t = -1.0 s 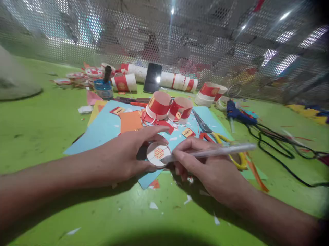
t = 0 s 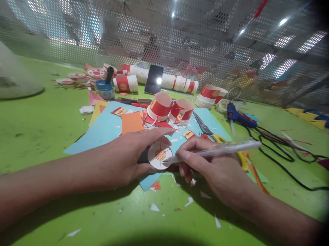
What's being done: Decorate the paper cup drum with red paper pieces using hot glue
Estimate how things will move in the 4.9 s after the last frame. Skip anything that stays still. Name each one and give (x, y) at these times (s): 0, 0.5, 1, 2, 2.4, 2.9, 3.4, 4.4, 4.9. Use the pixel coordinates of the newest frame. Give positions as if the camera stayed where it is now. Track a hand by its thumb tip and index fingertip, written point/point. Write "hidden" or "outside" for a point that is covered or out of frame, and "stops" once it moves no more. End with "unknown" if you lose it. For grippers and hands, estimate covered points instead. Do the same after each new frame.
white paper cup drum with orange emblem: (160, 155) (160, 157) (160, 156) (160, 156) (160, 156) (161, 156) (161, 157) (167, 168) (169, 153)
translucent silver pen: (212, 152) (212, 155) (212, 155) (212, 155) (212, 155) (211, 156) (211, 156) (220, 158) (223, 151)
left hand: (167, 170)/(177, 139) (166, 168)/(174, 144) (166, 167)/(172, 146) (168, 168)/(174, 146) (167, 169)/(174, 147) (167, 169)/(175, 146) (163, 168)/(178, 139) (165, 184)/(189, 139) (165, 169)/(179, 122)
right hand: (177, 151)/(180, 162) (174, 154)/(177, 164) (175, 154)/(177, 164) (174, 155)/(177, 166) (175, 154)/(178, 165) (175, 158)/(178, 169) (174, 161)/(178, 170) (176, 157)/(175, 150) (183, 148)/(183, 142)

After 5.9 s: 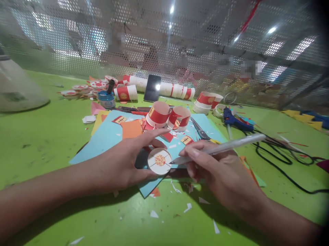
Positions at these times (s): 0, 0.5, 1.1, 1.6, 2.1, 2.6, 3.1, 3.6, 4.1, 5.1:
translucent silver pen: (217, 150) (209, 159) (220, 166) (212, 167) (210, 168) (209, 168) (210, 165) (212, 169) (212, 173) (220, 183)
left hand: (164, 172)/(171, 132) (160, 173)/(171, 132) (164, 173)/(171, 134) (164, 173)/(170, 137) (164, 173)/(171, 136) (164, 173)/(169, 148) (167, 174)/(167, 157) (165, 173)/(171, 148) (165, 176)/(169, 154) (162, 173)/(169, 151)
right hand: (188, 150)/(182, 159) (175, 154)/(173, 164) (176, 157)/(181, 171) (172, 160)/(175, 170) (171, 160)/(175, 171) (170, 162)/(175, 172) (174, 156)/(178, 168) (171, 162)/(174, 172) (172, 164)/(174, 173) (171, 168)/(172, 177)

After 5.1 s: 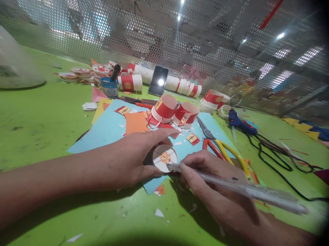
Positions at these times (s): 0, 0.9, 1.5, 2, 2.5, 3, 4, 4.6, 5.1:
translucent silver pen: (234, 187) (231, 176) (227, 176) (223, 175) (223, 175) (223, 174) (224, 172) stops
left hand: (169, 171)/(176, 148) (171, 171)/(177, 151) (171, 170)/(175, 146) (167, 172)/(176, 149) (168, 172)/(174, 149) (168, 173)/(173, 148) (172, 171)/(176, 146) (170, 169)/(178, 134) (173, 170)/(176, 145)
right hand: (179, 167)/(179, 176) (181, 162)/(182, 173) (180, 163)/(179, 171) (179, 162)/(181, 173) (178, 163)/(180, 172) (179, 163)/(181, 174) (180, 161)/(182, 171) stops

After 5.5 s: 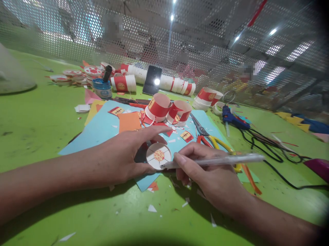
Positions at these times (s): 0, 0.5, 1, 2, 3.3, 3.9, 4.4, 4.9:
white paper cup drum with orange emblem: (158, 156) (159, 156) (159, 156) (160, 156) (166, 163) (170, 159) (164, 153) (169, 160)
translucent silver pen: (212, 161) (213, 162) (212, 161) (212, 161) (224, 150) (223, 155) (221, 160) (222, 153)
left hand: (164, 166)/(171, 139) (164, 167)/(172, 135) (164, 166)/(170, 140) (166, 167)/(174, 134) (162, 175)/(182, 130) (162, 173)/(182, 130) (167, 168)/(178, 141) (167, 173)/(168, 157)
right hand: (173, 156)/(176, 169) (171, 154)/(175, 167) (173, 154)/(176, 168) (171, 154)/(174, 166) (189, 136)/(181, 139) (181, 148)/(182, 141) (177, 154)/(179, 146) (183, 146)/(182, 142)

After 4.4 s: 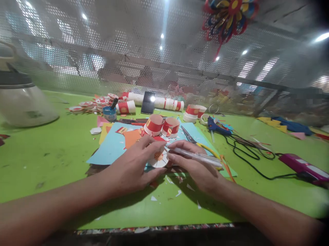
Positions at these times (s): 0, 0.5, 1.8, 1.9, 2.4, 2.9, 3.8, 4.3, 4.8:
translucent silver pen: (194, 156) (195, 152) (190, 151) (191, 151) (193, 149) (193, 157) stops
left hand: (163, 168)/(169, 148) (163, 172)/(163, 160) (159, 172)/(165, 154) (158, 171)/(162, 153) (156, 171)/(160, 155) (156, 170)/(161, 154) (158, 171)/(160, 157) stops
right hand: (167, 156)/(170, 151) (170, 150)/(171, 148) (166, 151)/(166, 148) (168, 147)/(167, 145) (173, 148)/(173, 159) (168, 161)/(170, 164) (165, 163)/(168, 167) stops

